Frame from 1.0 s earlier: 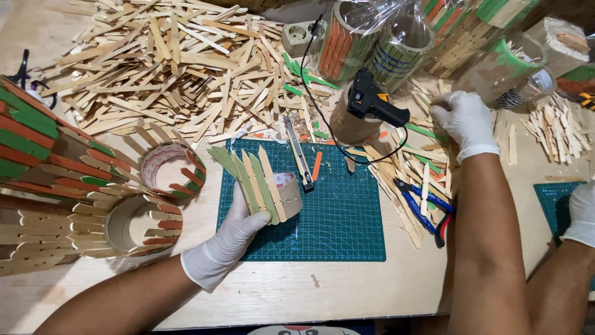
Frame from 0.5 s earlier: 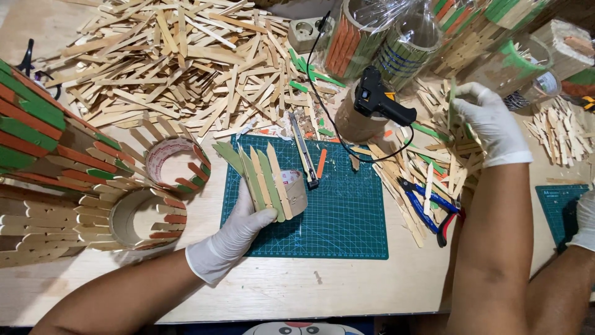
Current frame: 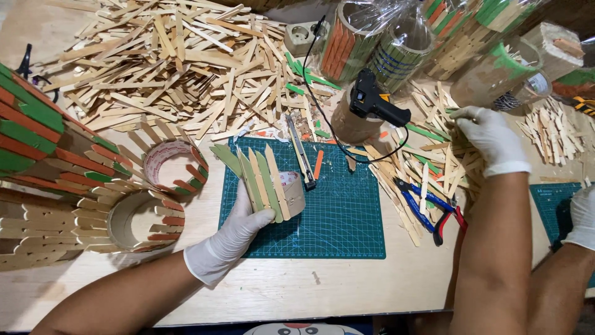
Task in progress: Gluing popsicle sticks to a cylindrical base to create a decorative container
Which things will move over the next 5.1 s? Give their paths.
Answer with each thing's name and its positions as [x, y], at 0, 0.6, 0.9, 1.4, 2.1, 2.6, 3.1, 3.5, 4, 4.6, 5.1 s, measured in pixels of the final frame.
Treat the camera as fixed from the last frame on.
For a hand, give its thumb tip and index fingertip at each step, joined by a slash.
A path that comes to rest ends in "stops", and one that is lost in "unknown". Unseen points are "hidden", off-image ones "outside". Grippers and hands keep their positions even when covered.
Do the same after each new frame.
olive green popsicle stick: [455, 112] [454, 114] [456, 109] [347, 175] [315, 191] [309, 190] [309, 197] [309, 207] [310, 203] [306, 194] [303, 196]
left hand: [275, 217]/[261, 162] [274, 218]/[262, 165] [275, 218]/[265, 167] [279, 211]/[258, 161] [272, 213]/[256, 166] [270, 215]/[255, 162] [271, 208]/[243, 161] [274, 210]/[246, 161] [275, 210]/[247, 161] [278, 209]/[250, 160] [282, 221]/[255, 159]
right hand: [457, 123]/[452, 118] [451, 125]/[445, 111] [470, 113]/[467, 105] [360, 205]/[351, 202] [333, 181]/[322, 172] [314, 176]/[303, 165] [323, 178]/[323, 167] [322, 187]/[325, 182] [318, 181]/[315, 177] [311, 191]/[303, 185] [306, 188]/[296, 182]

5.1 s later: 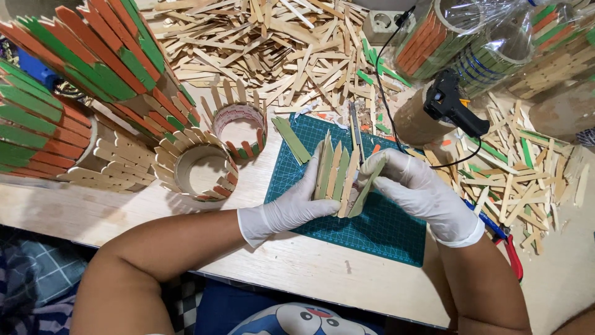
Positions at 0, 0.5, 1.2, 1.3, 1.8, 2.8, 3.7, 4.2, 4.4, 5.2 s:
cardboard ring with green and plain pointed sticks: [339, 182] [341, 185] [339, 182] [339, 183] [338, 182] [338, 179] [337, 180] [336, 178] [340, 181] [374, 259]
olive green popsicle stick: [366, 188] [364, 190] [357, 187] [358, 187] [356, 185] [357, 185] [354, 183] [351, 180] [356, 184] [384, 279]
left hand: [341, 206]/[324, 140] [341, 208]/[326, 141] [342, 209]/[327, 142] [343, 209]/[327, 142] [343, 208]/[327, 141] [344, 207]/[327, 142] [342, 206]/[325, 139] [343, 206]/[322, 138] [342, 214]/[324, 142] [329, 311]/[337, 232]
right hand: [371, 181]/[363, 172] [370, 182]/[357, 175] [356, 190]/[352, 172] [354, 189]/[353, 176] [352, 188]/[354, 172] [350, 187]/[356, 171] [345, 201]/[344, 165] [341, 201]/[342, 166] [355, 200]/[359, 153] [446, 309]/[441, 292]

